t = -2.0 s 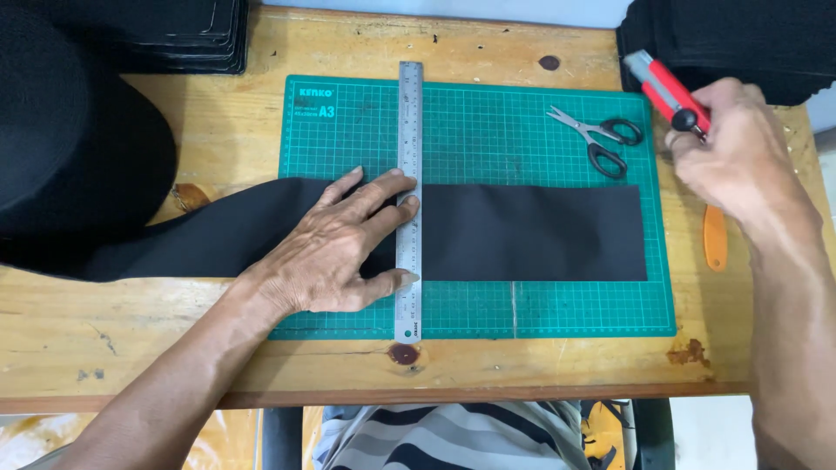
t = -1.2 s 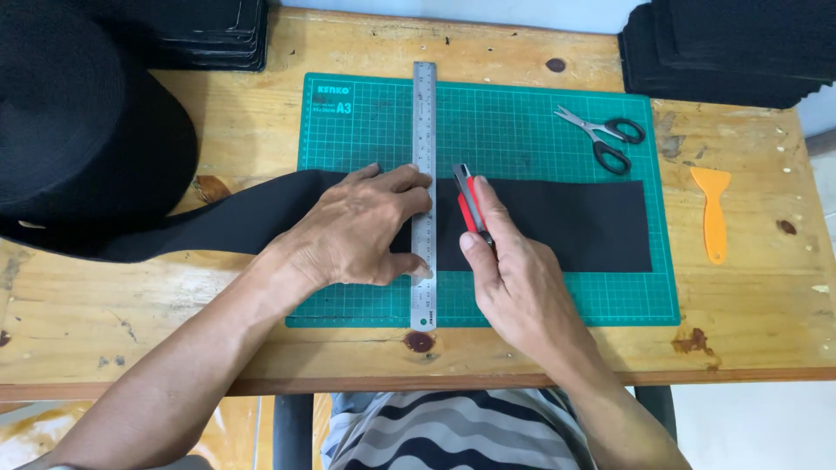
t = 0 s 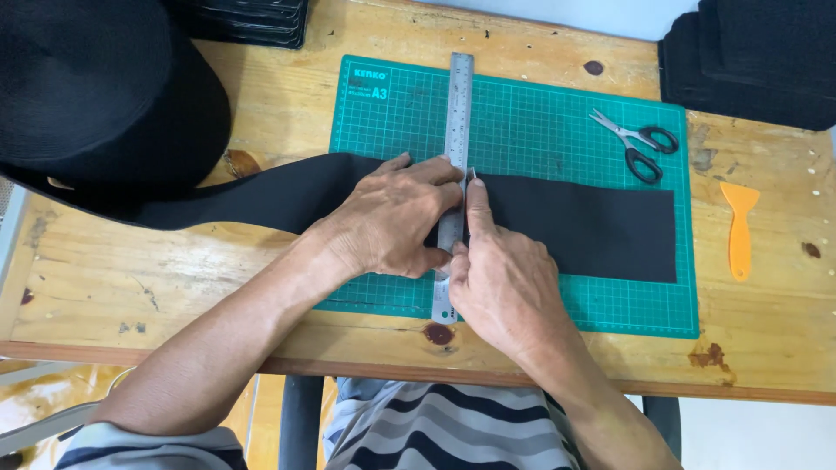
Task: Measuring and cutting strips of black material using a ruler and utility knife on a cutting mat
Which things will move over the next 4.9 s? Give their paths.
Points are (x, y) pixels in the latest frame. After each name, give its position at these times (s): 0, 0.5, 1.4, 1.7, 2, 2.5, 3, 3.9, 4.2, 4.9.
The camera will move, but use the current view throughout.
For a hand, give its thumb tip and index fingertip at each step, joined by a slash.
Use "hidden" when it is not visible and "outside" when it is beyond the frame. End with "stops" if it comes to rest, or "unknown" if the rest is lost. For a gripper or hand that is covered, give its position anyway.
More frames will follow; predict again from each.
red utility knife: (469, 219) (471, 227) (468, 301) (468, 325) (522, 290) (506, 235) (474, 220) (465, 253) (463, 274) (461, 313)
left hand: (447, 263)/(465, 208) (444, 268)/(457, 213) (447, 275)/(450, 212) (449, 275)/(452, 209) (443, 261)/(450, 213) (445, 265)/(452, 215) (446, 263)/(450, 219) (443, 264)/(453, 215) stops
right hand: (461, 249)/(479, 180) (463, 256)/(479, 187) (459, 341)/(473, 260) (456, 368)/(470, 284) (519, 330)/(530, 256) (490, 243)/(512, 179) (461, 240)/(484, 175) (454, 276)/(468, 205) (451, 300)/(468, 226) (451, 342)/(463, 264)

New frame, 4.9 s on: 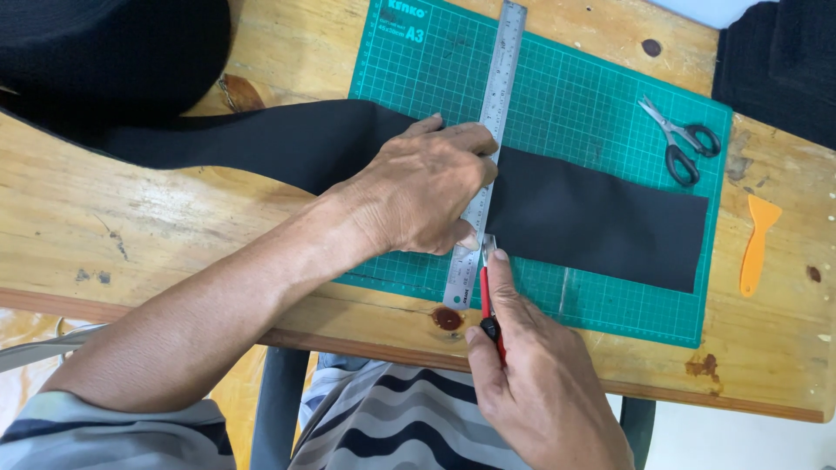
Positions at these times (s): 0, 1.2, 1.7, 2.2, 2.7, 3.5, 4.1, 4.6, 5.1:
red utility knife: (487, 303) (523, 199) (510, 205) (504, 210) (501, 238) (494, 301) (491, 324) (600, 272) (741, 191)
left hand: (465, 246)/(480, 186) (465, 244)/(479, 191) (469, 246)/(481, 194) (466, 244)/(484, 188) (467, 245)/(486, 189) (465, 245)/(484, 184) (467, 249)/(482, 184) (467, 242)/(489, 183) (470, 241)/(496, 173)
right hand: (473, 332)/(495, 249) (511, 215)/(537, 148) (498, 221)/(523, 149) (492, 228)/(517, 154) (488, 263)/(507, 183) (476, 328)/(498, 242) (473, 356)/(491, 265) (593, 309)/(635, 227) (750, 194)/(758, 182)

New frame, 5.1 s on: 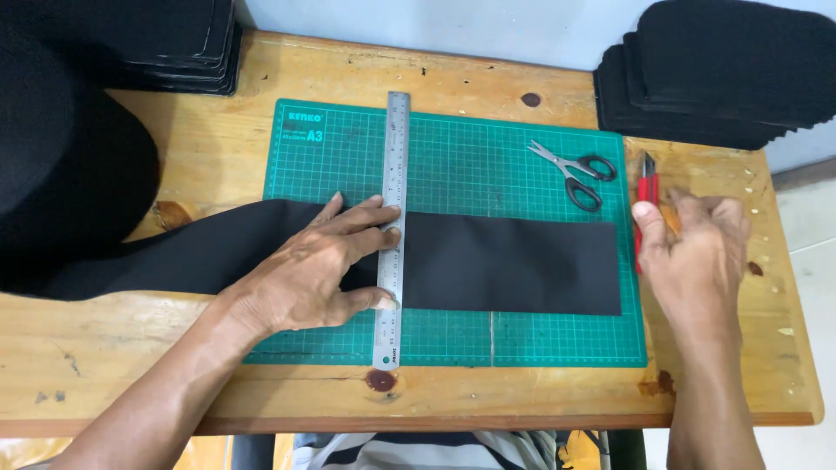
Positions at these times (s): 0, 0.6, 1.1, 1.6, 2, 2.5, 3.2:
steel ruler: (393, 230) (393, 230) (336, 169) (337, 164) (326, 168) (302, 155) (347, 164)
rectangular piece of black material: (511, 264) (536, 273) (545, 266) (541, 261) (541, 228) (522, 209) (532, 211)
long strip of black material: (202, 253) (202, 253) (163, 212) (164, 198) (163, 197) (131, 189) (110, 199)
left hand: (386, 303)/(400, 238) (392, 302)/(398, 233) (341, 235)/(339, 161) (398, 232)/(372, 174) (366, 254)/(369, 179) (306, 263)/(269, 185) (210, 223)/(284, 185)
right hand: (641, 211)/(651, 198) (608, 272)/(629, 227) (620, 270)/(643, 253) (622, 262)/(633, 250) (617, 245)/(629, 227) (572, 231)/(595, 200) (583, 240)/(617, 196)

